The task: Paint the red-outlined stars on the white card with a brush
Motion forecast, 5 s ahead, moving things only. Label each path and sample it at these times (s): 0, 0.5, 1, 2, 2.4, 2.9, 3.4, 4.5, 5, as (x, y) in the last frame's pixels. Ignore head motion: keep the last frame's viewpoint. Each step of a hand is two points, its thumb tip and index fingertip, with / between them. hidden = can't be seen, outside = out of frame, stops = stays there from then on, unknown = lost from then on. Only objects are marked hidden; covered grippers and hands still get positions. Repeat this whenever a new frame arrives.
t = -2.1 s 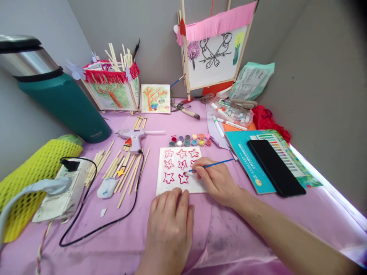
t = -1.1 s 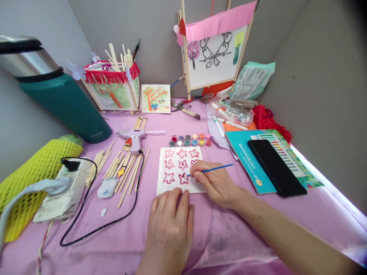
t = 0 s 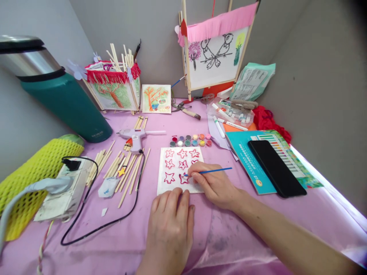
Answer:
thin blue paintbrush: (208, 172) (209, 173) (210, 173) (212, 168) (214, 168) (219, 131) (196, 126) (194, 131) (192, 133)
right hand: (195, 174)/(189, 179) (196, 176)/(190, 182) (196, 178)/(190, 185) (202, 174)/(200, 185) (205, 171)/(204, 183) (200, 136)/(198, 137) (186, 129)/(186, 132) (185, 134)/(183, 137) (185, 135)/(183, 137)

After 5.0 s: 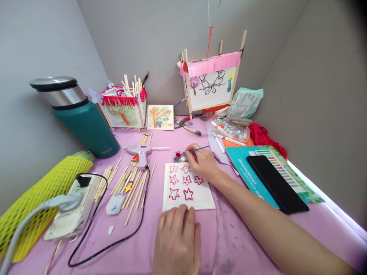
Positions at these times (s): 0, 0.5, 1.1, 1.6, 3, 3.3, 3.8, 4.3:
thin blue paintbrush: (195, 150) (196, 150) (196, 150) (196, 150) (214, 178) (214, 178) stops
right hand: (188, 152)/(186, 153) (188, 153)/(186, 154) (187, 152)/(185, 154) (189, 152)/(188, 154) (204, 182)/(206, 192) (203, 183)/(207, 193) (202, 183)/(204, 193) (201, 185)/(201, 194)

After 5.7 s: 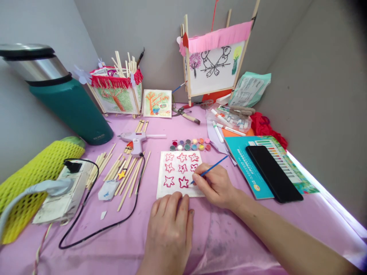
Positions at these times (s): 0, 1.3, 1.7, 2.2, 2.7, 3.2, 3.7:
right hand: (196, 176)/(198, 186) (191, 179)/(193, 189) (192, 176)/(194, 186) (191, 173)/(191, 181) (191, 172)/(190, 179) (193, 172)/(193, 180) (194, 172)/(195, 181)

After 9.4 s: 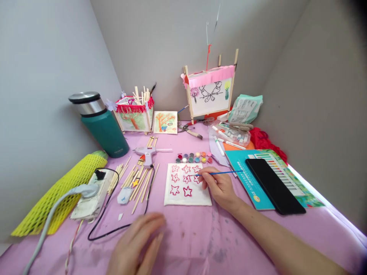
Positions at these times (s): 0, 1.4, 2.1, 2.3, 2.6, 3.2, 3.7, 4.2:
thin blue paintbrush: (214, 173) (218, 156) (194, 148) stops
left hand: (159, 232)/(163, 214) (169, 206)/(170, 200) (170, 205)/(171, 202) stops
right hand: (204, 174)/(199, 177) (203, 158)/(201, 160) (189, 150)/(187, 153) (188, 150)/(185, 153) (186, 151)/(184, 153) (187, 150)/(185, 153) stops

